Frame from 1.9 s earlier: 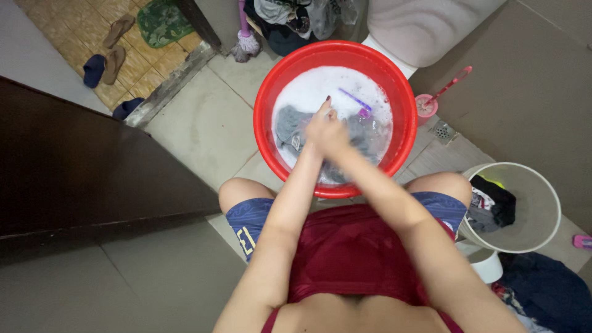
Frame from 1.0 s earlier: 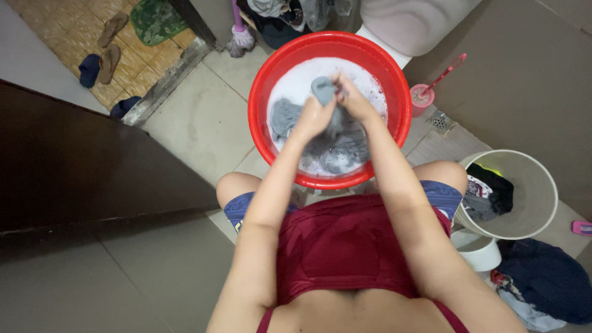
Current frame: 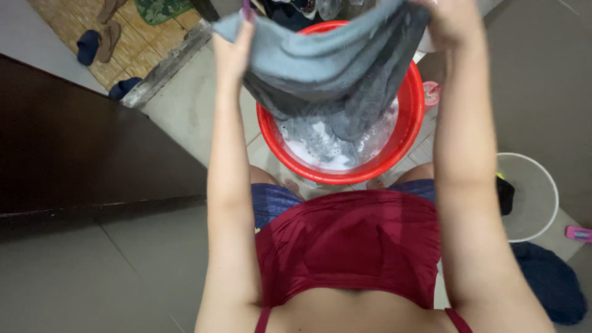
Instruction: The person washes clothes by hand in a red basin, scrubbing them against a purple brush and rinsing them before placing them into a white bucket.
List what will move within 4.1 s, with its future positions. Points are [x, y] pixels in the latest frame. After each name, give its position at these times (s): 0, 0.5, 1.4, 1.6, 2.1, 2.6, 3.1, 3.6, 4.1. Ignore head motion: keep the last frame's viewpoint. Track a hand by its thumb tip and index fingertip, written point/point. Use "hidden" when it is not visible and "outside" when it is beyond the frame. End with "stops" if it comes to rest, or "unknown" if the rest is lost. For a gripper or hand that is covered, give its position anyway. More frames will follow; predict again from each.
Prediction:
light gray garment: [328, 69] [340, 109] [317, 122] [319, 121] [335, 124] [328, 120] [335, 126] stops
left hand: [248, 22]/[239, 14] [318, 121]/[304, 114] [352, 99]/[358, 102] [350, 99]/[357, 103] [348, 89]/[350, 102] [349, 118]/[347, 117] [342, 96]/[347, 99] [338, 102]/[345, 107] [328, 105]/[344, 104]
right hand: [399, 17]/[411, 13] [370, 120]/[381, 107] [336, 99]/[340, 99] [358, 86]/[357, 94] [369, 96]/[372, 91] [376, 87]/[371, 84] [322, 114]/[327, 117] [343, 106]/[343, 105] [332, 109]/[333, 111]

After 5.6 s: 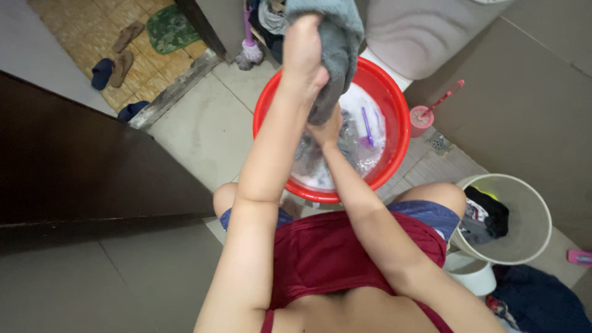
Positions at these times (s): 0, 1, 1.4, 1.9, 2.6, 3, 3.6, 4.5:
light gray garment: [335, 56] [348, 106] [369, 125] [360, 123] [370, 136] [381, 127] [391, 91] [388, 97]
left hand: [323, 6]/[331, 4] [312, 114]/[346, 118] [322, 121]/[338, 119] [352, 132]/[356, 132] [383, 138]/[388, 128] [374, 130]/[381, 123] [368, 79]/[386, 71] [348, 108]/[362, 107]
right hand: [301, 118]/[329, 95] [365, 85]/[349, 80] [398, 110]/[391, 108] [372, 102]/[375, 98] [363, 110]/[368, 105] [387, 103]/[382, 106] [398, 135]/[384, 119] [426, 94]/[396, 75]

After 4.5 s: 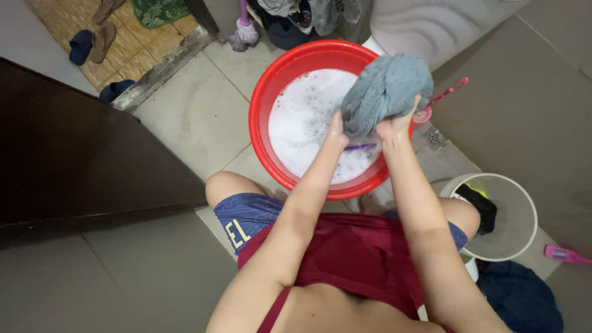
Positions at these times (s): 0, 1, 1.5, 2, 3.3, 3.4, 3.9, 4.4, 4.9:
light gray garment: [387, 93] [393, 90] [394, 90] [386, 77] [465, 141] [468, 156] [421, 166] [426, 197] [426, 197]
left hand: [346, 103]/[360, 102] [333, 109]/[360, 109] [355, 98]/[360, 87] [380, 135]/[388, 111] [450, 166]/[443, 162] [453, 177]/[446, 167] [444, 177]/[453, 164] [443, 167]/[480, 148] [470, 147]/[507, 127]
right hand: [425, 90]/[395, 70] [418, 80]/[389, 64] [421, 73]/[399, 62] [401, 60]/[387, 59] [489, 143]/[519, 145] [495, 154]/[520, 162] [443, 174]/[456, 171] [422, 188]/[429, 186] [445, 191]/[457, 186]

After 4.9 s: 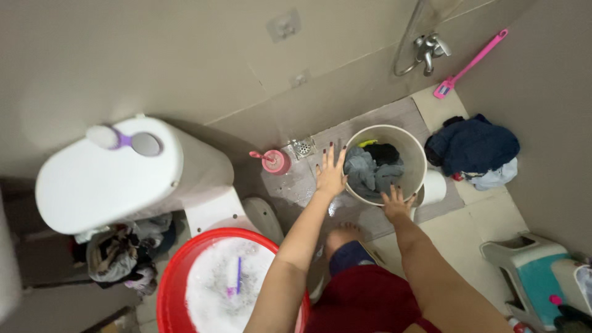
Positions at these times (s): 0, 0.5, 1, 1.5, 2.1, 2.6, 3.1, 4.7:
navy and light blue clothes bundle: [475, 148] [475, 148] [475, 148] [475, 148] [475, 148] [475, 148] [489, 145] [323, 184]
left hand: [348, 180]/[345, 148] [368, 163]/[367, 130] [407, 155]/[410, 118] [459, 161]/[464, 121] [516, 143]/[493, 115] [509, 129]/[488, 107] [498, 135]/[482, 121] unknown
right hand: [378, 204]/[377, 189] [364, 163]/[374, 136] [422, 158]/[453, 133] [486, 170]/[533, 165] [549, 162]/[576, 171] [523, 150]/[537, 167] [505, 151]/[523, 165] [356, 189]/[340, 186]

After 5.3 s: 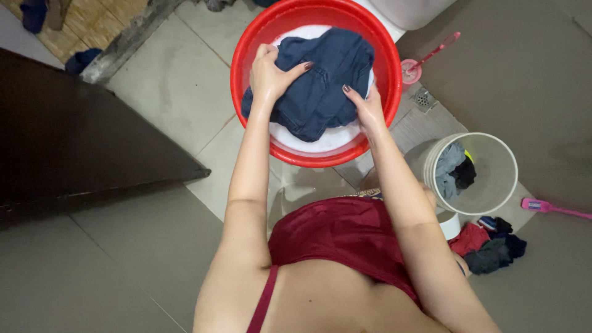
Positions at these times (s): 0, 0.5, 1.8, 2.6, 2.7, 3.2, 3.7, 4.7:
navy and light blue clothes bundle: [316, 83] [305, 100] [314, 77] [315, 74] [313, 77] [310, 102] [297, 89] [321, 144]
left hand: [309, 67]/[283, 59] [309, 120]/[294, 77] [313, 93]/[297, 73] [273, 74]/[266, 55] [299, 86]/[286, 62] [303, 96]/[285, 87] [316, 75]/[303, 61] [536, 260]/[553, 252]
right hand: [346, 90]/[352, 73] [325, 143]/[337, 133] [331, 122]/[341, 107] [360, 77]/[363, 62] [352, 87]/[353, 73] [317, 142]/[331, 102] [333, 103]/[341, 81] [520, 268]/[546, 279]

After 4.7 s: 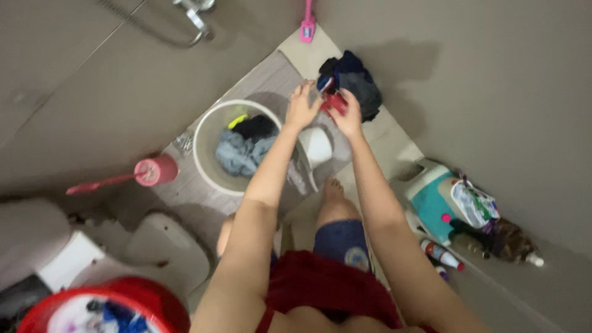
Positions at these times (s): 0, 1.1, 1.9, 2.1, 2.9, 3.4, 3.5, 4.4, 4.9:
dark gray and red clothes bundle: [350, 88] [357, 75] [348, 90] [320, 100] [108, 219] [129, 270] [133, 265] [157, 243] [163, 264]
left hand: [318, 98]/[311, 80] [356, 63]/[345, 41] [329, 96]/[324, 91] [300, 113]/[290, 109] [77, 304]/[68, 312] [96, 332]/[104, 329] outside [117, 295]/[118, 295] [98, 320]/[96, 321]
right hand: [328, 108]/[340, 88] [360, 77]/[368, 87] [359, 104]/[355, 94] [337, 113]/[329, 103] [152, 211]/[139, 203] [131, 276]/[118, 257] [133, 270]/[122, 252] [171, 276]/[144, 265] [193, 290]/[191, 286]

